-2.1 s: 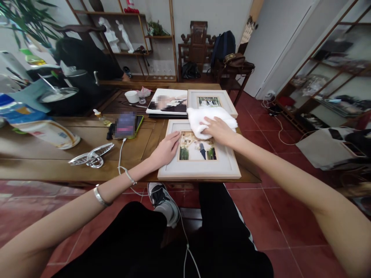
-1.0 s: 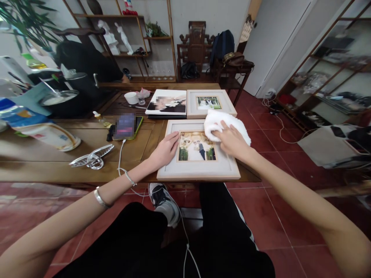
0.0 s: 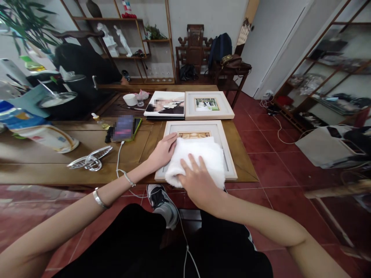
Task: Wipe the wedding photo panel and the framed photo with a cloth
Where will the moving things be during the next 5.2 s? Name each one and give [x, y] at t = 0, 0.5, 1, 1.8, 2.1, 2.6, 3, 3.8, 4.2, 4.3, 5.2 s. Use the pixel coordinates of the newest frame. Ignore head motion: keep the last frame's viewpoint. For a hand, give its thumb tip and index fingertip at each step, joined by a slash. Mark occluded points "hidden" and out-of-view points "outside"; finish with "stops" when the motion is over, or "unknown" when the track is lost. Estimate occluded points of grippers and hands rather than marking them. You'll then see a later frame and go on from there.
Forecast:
white fluffy cloth: [197, 161] [231, 162] [188, 166] [222, 109] [178, 113] [204, 121] [227, 128] [220, 122] [232, 153] [235, 159] [232, 151]
right hand: [187, 180]/[181, 176] [223, 181]/[211, 175] [163, 185]/[165, 178] [224, 115]/[223, 99] [181, 122]/[170, 119] [206, 131]/[195, 131] [229, 140]/[214, 139] [220, 136]/[206, 127] [230, 175]/[209, 166] [234, 182]/[211, 174] [228, 169]/[213, 164]

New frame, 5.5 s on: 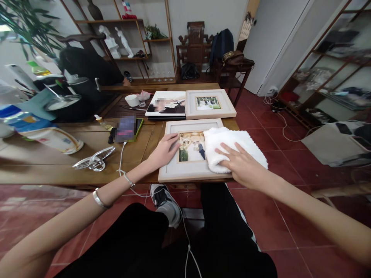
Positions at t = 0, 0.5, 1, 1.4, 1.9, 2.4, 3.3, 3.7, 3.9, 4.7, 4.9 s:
white fluffy cloth: [234, 150] [218, 121] [224, 139] [217, 129] [222, 150] [220, 132] [218, 132] [218, 155] [215, 132] [206, 151] [206, 127]
left hand: [180, 144]/[181, 138] [181, 144]/[181, 136] [177, 143]/[183, 136] [174, 137]/[178, 131] [176, 139]/[181, 134] stops
right hand: [237, 169]/[218, 165] [216, 135]/[204, 126] [220, 156]/[207, 146] [213, 144]/[202, 136] [219, 168]/[204, 154] [213, 149]/[204, 139] [213, 148]/[200, 142] [213, 176]/[196, 165] [208, 146]/[196, 135] [204, 171]/[187, 162] [202, 142]/[188, 134]

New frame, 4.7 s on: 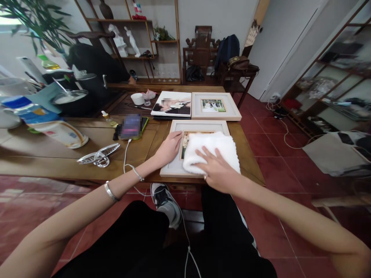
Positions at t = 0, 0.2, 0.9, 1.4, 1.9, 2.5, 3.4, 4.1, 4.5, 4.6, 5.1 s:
white fluffy cloth: [211, 153] [211, 129] [209, 162] [202, 126] [194, 156] [230, 122] [229, 120] [240, 157] [224, 123] [225, 127] [230, 160]
right hand: [209, 173]/[192, 163] [207, 144]/[193, 135] [212, 183]/[188, 177] [195, 141]/[184, 136] [195, 176]/[178, 174] [230, 130]/[228, 114] [229, 130]/[217, 133] [245, 175]/[221, 169] [222, 136]/[210, 129] [221, 140]/[210, 134] [229, 180]/[210, 170]

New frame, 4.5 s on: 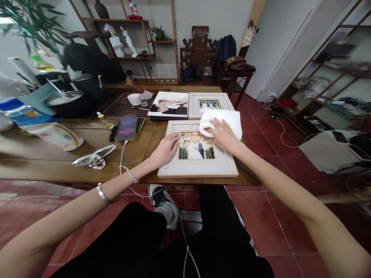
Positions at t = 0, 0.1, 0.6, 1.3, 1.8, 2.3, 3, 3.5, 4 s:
white fluffy cloth: [221, 124] [222, 127] [227, 160] [227, 151] [204, 157] [232, 156] [201, 152] [193, 147] [199, 165]
left hand: [180, 142]/[182, 139] [180, 142]/[182, 139] [180, 142]/[183, 139] [179, 142]/[183, 139] [177, 141]/[183, 138] [177, 141]/[182, 139] [178, 139]/[182, 137] [165, 131]/[174, 128] [176, 141]/[179, 134]
right hand: [219, 136]/[207, 129] [218, 140]/[207, 134] [226, 179]/[207, 170] [224, 166]/[207, 160] [197, 177]/[185, 169] [225, 175]/[213, 168] [197, 167]/[185, 160] [181, 170]/[173, 159] [188, 186]/[180, 180]

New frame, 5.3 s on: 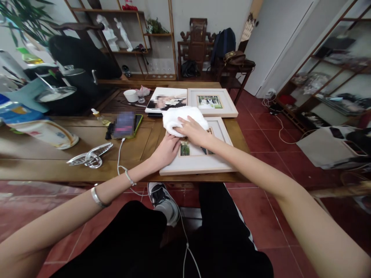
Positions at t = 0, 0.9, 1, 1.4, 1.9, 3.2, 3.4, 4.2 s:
white fluffy cloth: [185, 121] [226, 123] [226, 123] [238, 149] [226, 125] [227, 132] [236, 158] [222, 130]
right hand: [187, 130]/[174, 129] [229, 133]/[213, 130] [230, 134]/[213, 130] [241, 164]/[219, 159] [221, 138]/[212, 127] [221, 146]/[210, 140] [235, 174]/[214, 167] [217, 145]/[205, 138]

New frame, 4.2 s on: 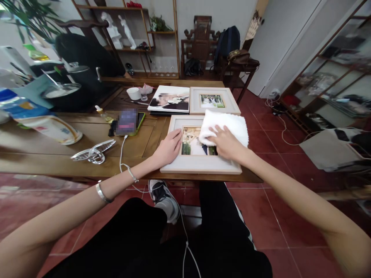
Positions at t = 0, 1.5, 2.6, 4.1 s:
white fluffy cloth: [224, 130] [219, 146] [215, 129] [205, 141]
right hand: [218, 144]/[206, 137] [219, 164]/[199, 154] [211, 143]/[195, 133] [206, 157]/[188, 156]

